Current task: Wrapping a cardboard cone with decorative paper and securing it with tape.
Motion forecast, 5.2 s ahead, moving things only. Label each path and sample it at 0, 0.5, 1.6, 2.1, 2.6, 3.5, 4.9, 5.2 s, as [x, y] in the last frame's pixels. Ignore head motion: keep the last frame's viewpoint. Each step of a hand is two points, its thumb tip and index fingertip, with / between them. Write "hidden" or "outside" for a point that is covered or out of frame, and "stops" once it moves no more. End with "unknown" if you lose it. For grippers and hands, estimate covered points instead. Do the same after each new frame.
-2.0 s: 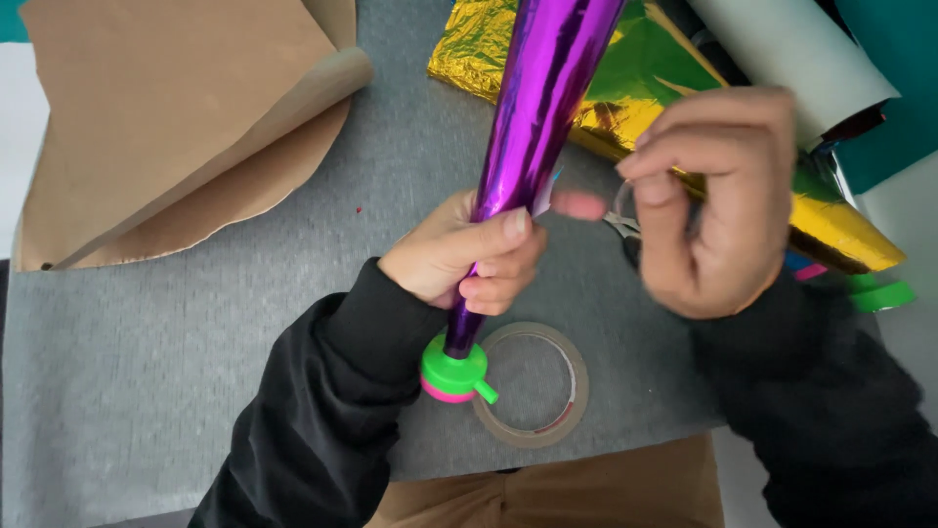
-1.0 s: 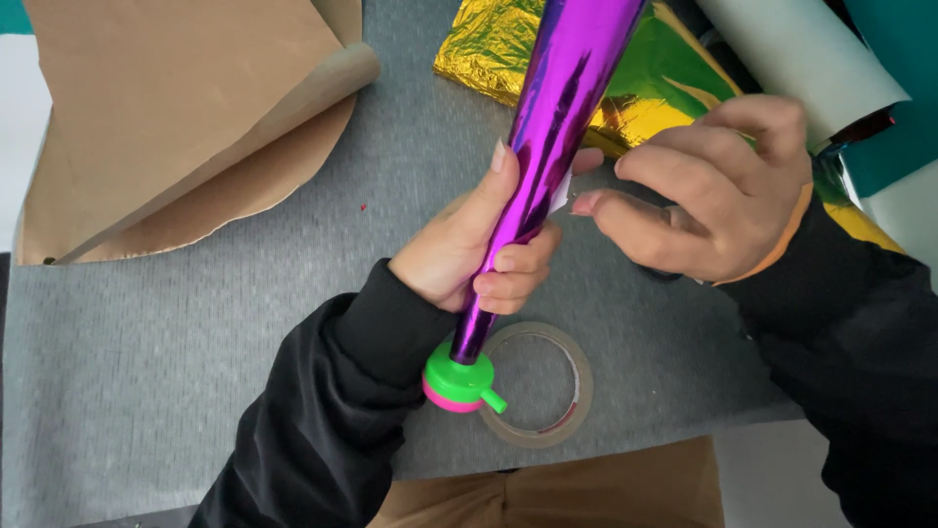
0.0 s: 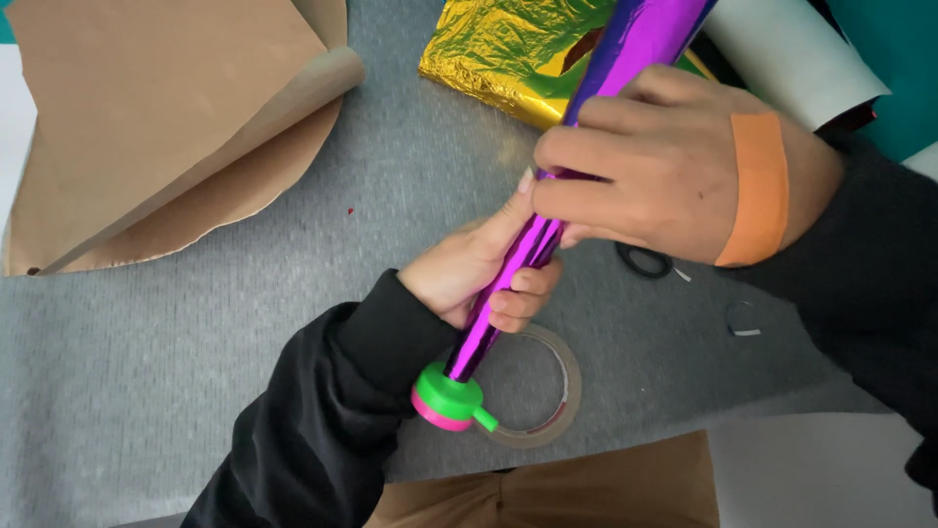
purple foil-wrapped cone horn with green mouthpiece: [575, 164] [609, 186] [512, 151] [553, 136] [594, 157] [607, 164] [335, 114] [359, 117]
left hand: [535, 173]/[571, 250] [531, 197]/[624, 249] [501, 183]/[573, 177] [518, 166]/[594, 186] [553, 198]/[589, 251] [540, 200]/[606, 275] [268, 90]/[319, 81] [295, 90]/[342, 83]
right hand: [548, 216]/[545, 186] [550, 220]/[567, 210] [547, 179]/[517, 163] unknown

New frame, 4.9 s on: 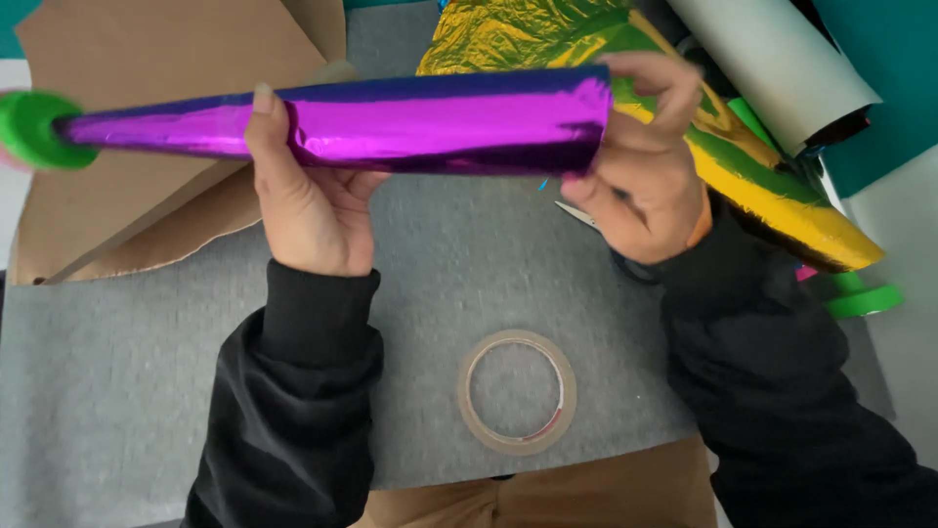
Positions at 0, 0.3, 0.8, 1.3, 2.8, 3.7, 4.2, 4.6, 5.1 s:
purple foil-wrapped cone horn with green mouthpiece: [330, 126] [353, 129] [345, 127] [351, 133] [355, 135] [330, 132] [355, 136] [342, 140] [527, 81]
left hand: [264, 104]/[316, 93] [290, 104]/[338, 95] [282, 109]/[324, 89] [298, 103]/[345, 94] [328, 109]/[354, 95] [280, 91]/[322, 87] [312, 101]/[361, 89] [309, 98]/[346, 82] [539, 216]/[513, 135]
right hand: [572, 169]/[573, 177] [568, 191]/[560, 156] [586, 172]/[626, 197] [594, 130]/[575, 86] [580, 150]/[612, 169] [573, 193]/[573, 97] [611, 142]/[613, 129] [512, 246]/[495, 161] [559, 174]/[584, 102]

